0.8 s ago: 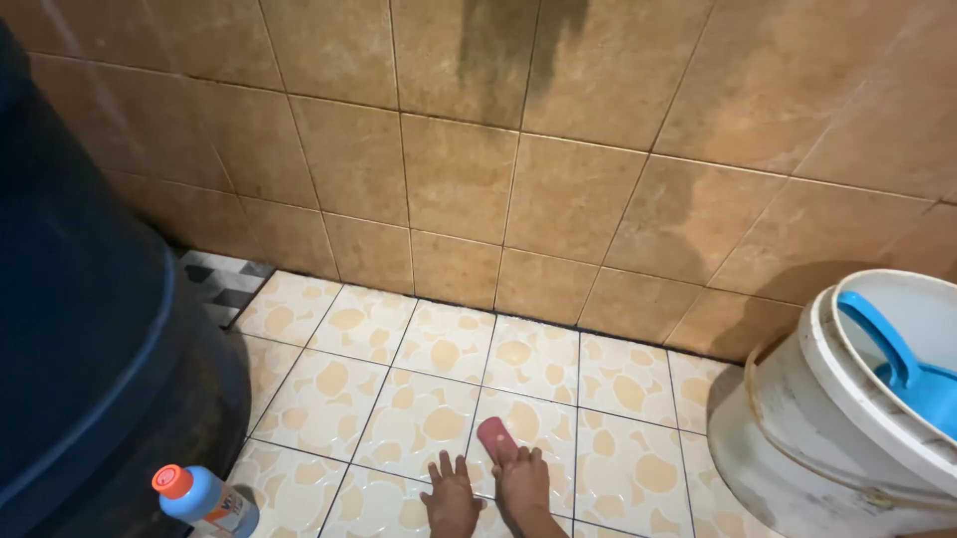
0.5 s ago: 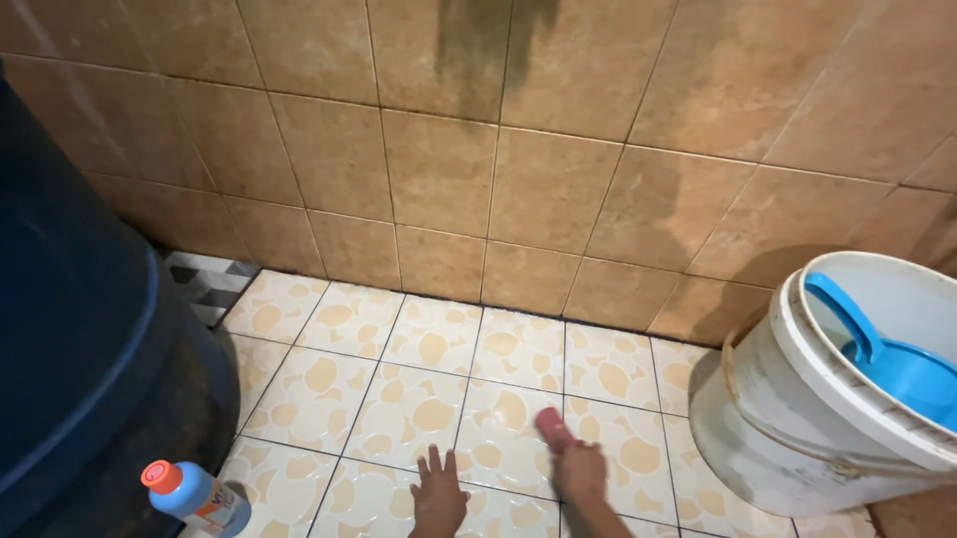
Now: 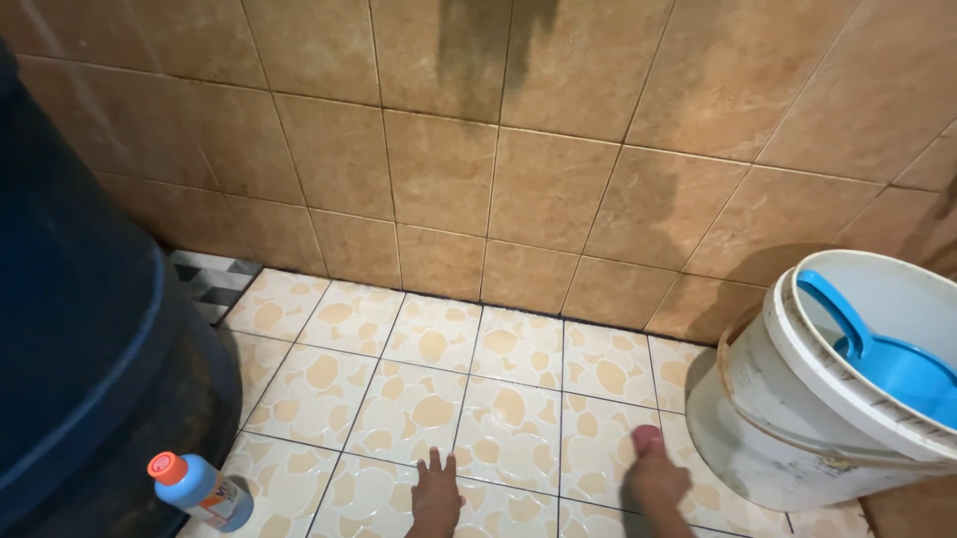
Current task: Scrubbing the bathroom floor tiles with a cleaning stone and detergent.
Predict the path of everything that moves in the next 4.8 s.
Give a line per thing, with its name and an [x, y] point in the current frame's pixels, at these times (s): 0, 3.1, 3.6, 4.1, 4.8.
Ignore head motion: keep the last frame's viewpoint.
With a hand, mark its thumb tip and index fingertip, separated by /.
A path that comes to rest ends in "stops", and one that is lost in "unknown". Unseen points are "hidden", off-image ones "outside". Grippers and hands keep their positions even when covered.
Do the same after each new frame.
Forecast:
reddish-pink scrubbing block: [650, 448] hidden hidden hidden [467, 388]

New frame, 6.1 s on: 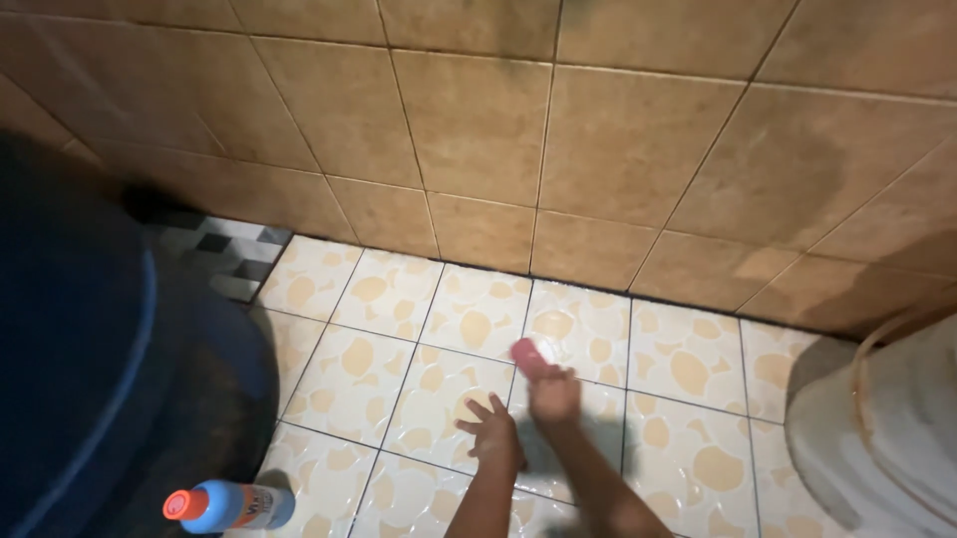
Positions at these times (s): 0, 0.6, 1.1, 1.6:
reddish-pink scrubbing block: [532, 363] [688, 372] [648, 363] [511, 354]
right hand: [535, 384]/[539, 364] [689, 396]/[702, 395] [641, 379]/[655, 382] [508, 375]/[511, 347]

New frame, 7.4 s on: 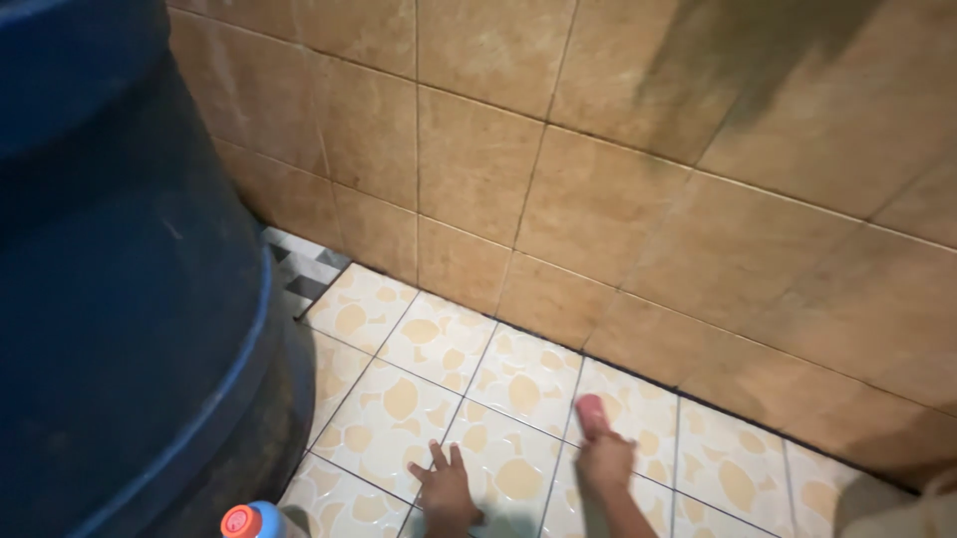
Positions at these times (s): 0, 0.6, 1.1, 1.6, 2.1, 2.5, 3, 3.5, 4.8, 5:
reddish-pink scrubbing block: [595, 421] [679, 490] [474, 431] [535, 460] [443, 469] [534, 474] [464, 451] [565, 458] [384, 442] [449, 397]
left hand: [484, 524]/[450, 443] [437, 522]/[415, 458] [424, 491]/[419, 460] [423, 487]/[413, 456] [421, 462]/[406, 453] [429, 492]/[419, 459] [426, 487]/[415, 461] [423, 495]/[410, 461] [391, 488]/[376, 470] [406, 497]/[385, 476]
right hand: [588, 443]/[597, 421] [662, 499]/[685, 487] [469, 451]/[481, 428] [526, 476]/[538, 453] [450, 492]/[460, 467] [533, 496]/[543, 465] [467, 476]/[479, 452] [555, 476]/[574, 453] [407, 448]/[401, 450] [457, 414]/[456, 404]

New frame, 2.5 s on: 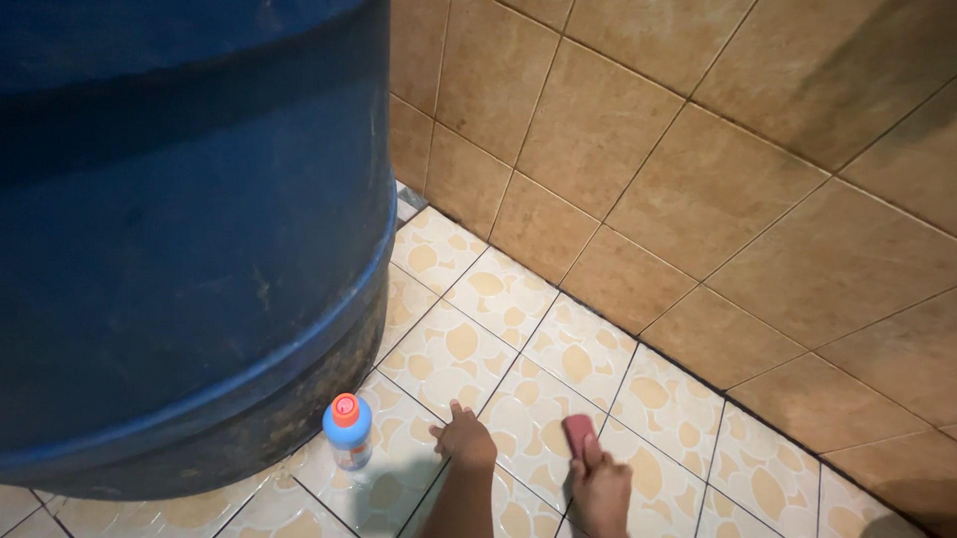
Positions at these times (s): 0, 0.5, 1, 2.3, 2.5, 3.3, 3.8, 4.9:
reddish-pink scrubbing block: [582, 439] [521, 404] [614, 431] [447, 380] [511, 351] [532, 367] [487, 426] [691, 424]
blue detergent bottle: [348, 433] [348, 433] [348, 433] [348, 433] [348, 433] [348, 433] [348, 433] [610, 392]
orange bottle cap: [345, 408] [345, 408] [345, 408] [345, 408] [345, 408] [345, 408] [345, 408] [650, 374]
left hand: [472, 437]/[465, 406] [471, 432]/[462, 407] [467, 438]/[459, 406] [439, 426]/[427, 407] [453, 437]/[435, 414] [443, 447]/[420, 412] [400, 428]/[353, 424] [585, 415]/[569, 382]
right hand: [574, 460]/[588, 434] [516, 429]/[529, 410] [597, 447]/[618, 430] [465, 392]/[458, 393] [515, 371]/[514, 362] [523, 392]/[532, 367] [489, 446]/[487, 408] [663, 438]/[681, 428]

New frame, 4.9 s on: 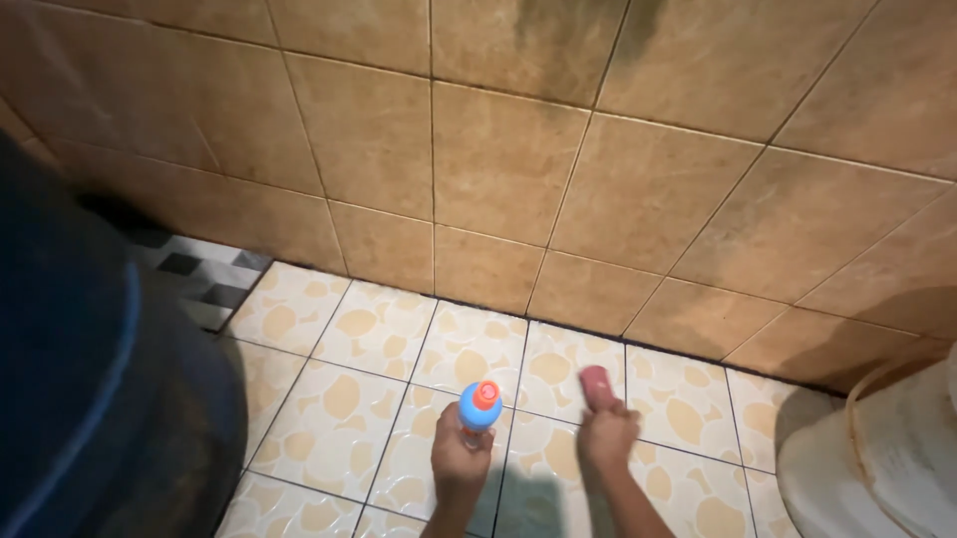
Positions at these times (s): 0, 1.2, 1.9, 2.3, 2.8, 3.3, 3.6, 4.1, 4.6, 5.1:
reddish-pink scrubbing block: [600, 393] [678, 409] stops
blue detergent bottle: [477, 414] [501, 380] [546, 463] [580, 446] [598, 458] [626, 456] [650, 434] [650, 418] [607, 439] [611, 456]
orange bottle cap: [486, 395] [516, 357] [533, 419] [544, 404] [543, 423] [519, 433] [516, 430] [524, 427] [547, 399] [579, 418]
left hand: [487, 430]/[463, 401] [508, 380]/[484, 356] [546, 399]/[539, 421] [527, 413]/[510, 390] [541, 423]/[528, 403] [504, 405]/[512, 447] [501, 403]/[506, 445] [514, 406]/[509, 441] [538, 400]/[530, 382] [567, 422]/[563, 387]
right hand: [588, 410]/[602, 394] [607, 425]/[622, 397] [516, 498]/[522, 452] [564, 462]/[580, 431] [584, 471]/[589, 434] [611, 462]/[617, 431] [632, 446]/[651, 420] [618, 428]/[650, 408] [590, 461]/[600, 420] [586, 474]/[600, 432]

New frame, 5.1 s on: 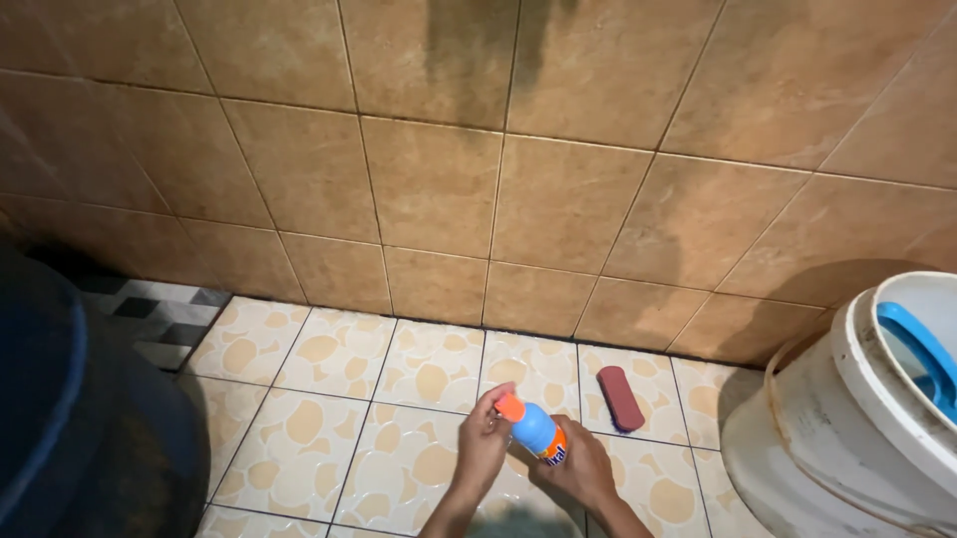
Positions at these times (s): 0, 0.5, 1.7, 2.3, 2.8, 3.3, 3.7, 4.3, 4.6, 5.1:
reddish-pink scrubbing block: [621, 399] [621, 399] [621, 399] [621, 399] [621, 399] [607, 387] [456, 363] [588, 372] [503, 359] [569, 357]
blue detergent bottle: [546, 441] [578, 429] [608, 446] [686, 400] [704, 403] stops
orange bottle cap: [510, 407] [564, 394] [600, 408] [689, 364] [740, 375] [747, 379] stops
left hand: [513, 418]/[509, 386] [528, 413]/[500, 384] [610, 413]/[579, 398] [564, 451]/[514, 404] [467, 474]/[417, 444] [466, 476]/[416, 449] [466, 475]/[415, 443] [459, 479]/[421, 448] [450, 478]/[419, 447] [439, 475]/[414, 448]
right hand: [533, 464]/[544, 425] [561, 451]/[575, 414] [587, 470]/[602, 427] [655, 412]/[683, 400] [657, 408]/[697, 409] [591, 398]/[609, 379] [462, 371]/[467, 372] [577, 389]/[586, 369] [510, 360]/[501, 359] [570, 364]/[568, 357]

